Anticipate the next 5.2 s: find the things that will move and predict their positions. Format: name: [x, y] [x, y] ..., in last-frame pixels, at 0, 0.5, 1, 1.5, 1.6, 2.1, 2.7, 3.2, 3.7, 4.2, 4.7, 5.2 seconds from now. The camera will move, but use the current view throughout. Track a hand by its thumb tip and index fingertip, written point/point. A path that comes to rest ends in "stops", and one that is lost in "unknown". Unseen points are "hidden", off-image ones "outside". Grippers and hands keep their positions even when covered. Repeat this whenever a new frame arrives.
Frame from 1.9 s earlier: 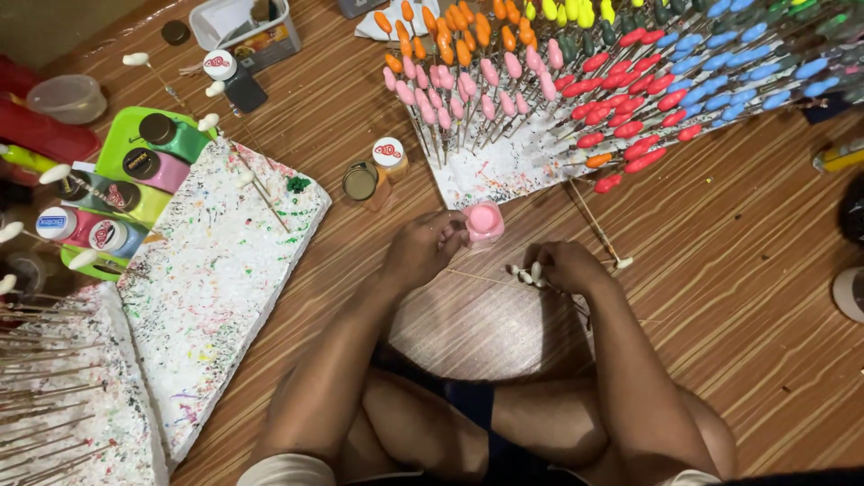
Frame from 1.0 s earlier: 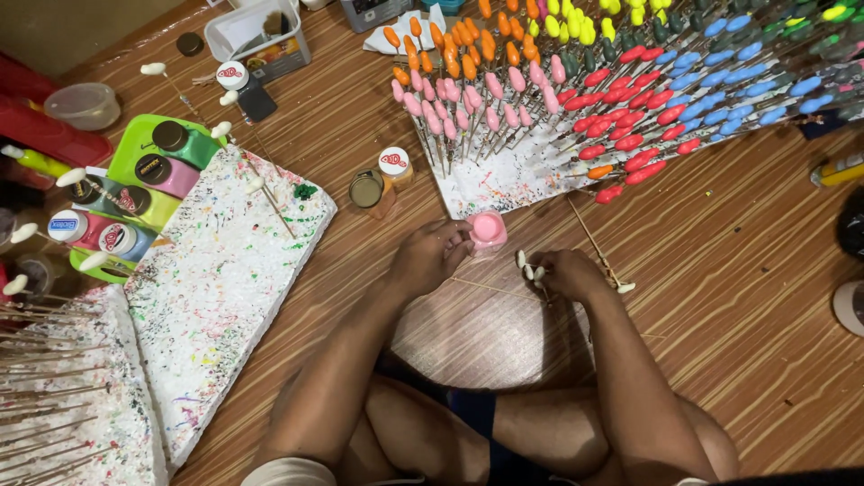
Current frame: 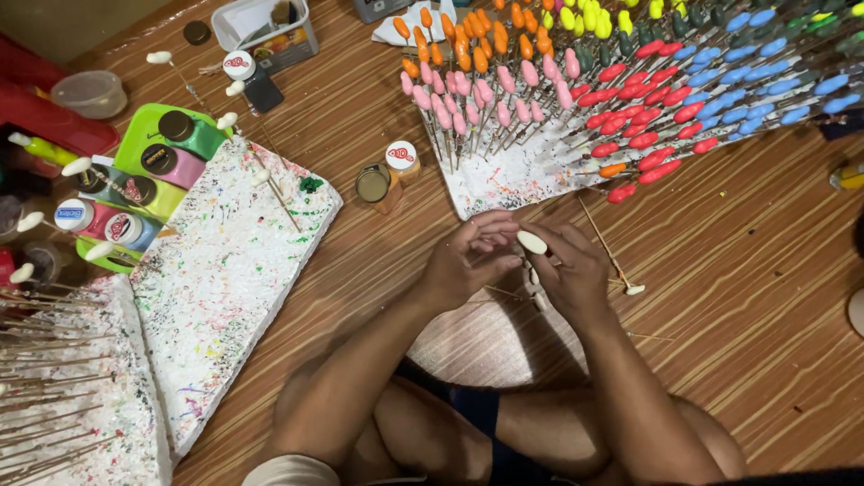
thin stick with oval float tip: [533, 246] [522, 255] [511, 209] [511, 225] [509, 227] [508, 231] [509, 230] [510, 228] [507, 245] [509, 245] [504, 242] [503, 240]
thin stick with oval float tip: hidden hidden [456, 203] [456, 209] [457, 208] [460, 211] [461, 214] [442, 278] [442, 273] [442, 273] [442, 273] hidden
left hand: [521, 265]/[509, 213] [503, 244]/[489, 197] [465, 205]/[455, 190] [459, 214]/[452, 196] [461, 216]/[454, 197] [464, 221]/[458, 202] [468, 223]/[465, 206] [478, 235]/[480, 229] [500, 231]/[503, 241] [504, 241]/[504, 244] [504, 249]/[508, 246] [482, 254]/[465, 214]
right hand: [531, 243]/[524, 223] [511, 259]/[511, 244] [570, 223]/[557, 209] [538, 230]/[529, 224] [533, 233]/[525, 229] [526, 238]/[520, 233] [529, 237]/[520, 232] [535, 234]/[526, 231] [539, 267]/[527, 259] [528, 269]/[532, 262] [513, 264]/[505, 232] [521, 256]/[510, 232]

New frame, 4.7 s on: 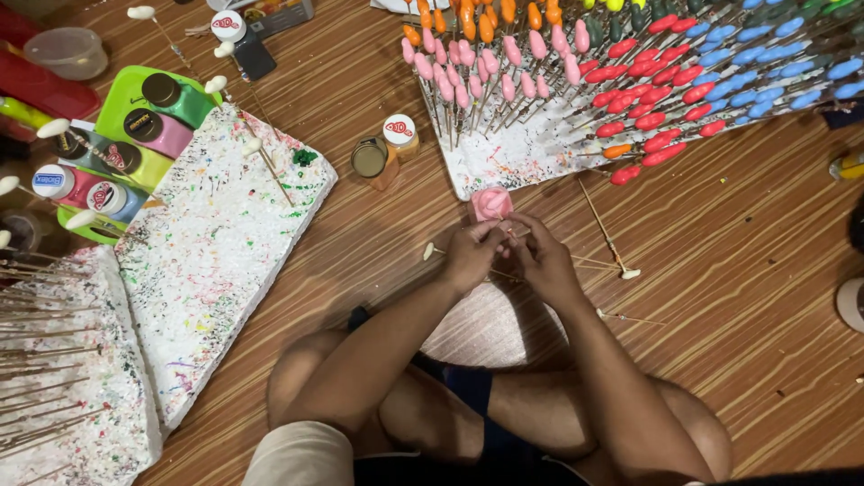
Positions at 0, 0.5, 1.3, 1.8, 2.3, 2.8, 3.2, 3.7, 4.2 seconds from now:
left hand: [505, 231]/[510, 228] [483, 235]/[467, 194] [480, 232]/[471, 199] stops
right hand: [515, 246]/[508, 214] [524, 239]/[514, 213] [526, 236]/[517, 212] [523, 242]/[511, 216] [523, 244]/[511, 217] [529, 233]/[521, 206] [527, 236]/[519, 207] [523, 244]/[510, 216] [528, 232]/[521, 207]

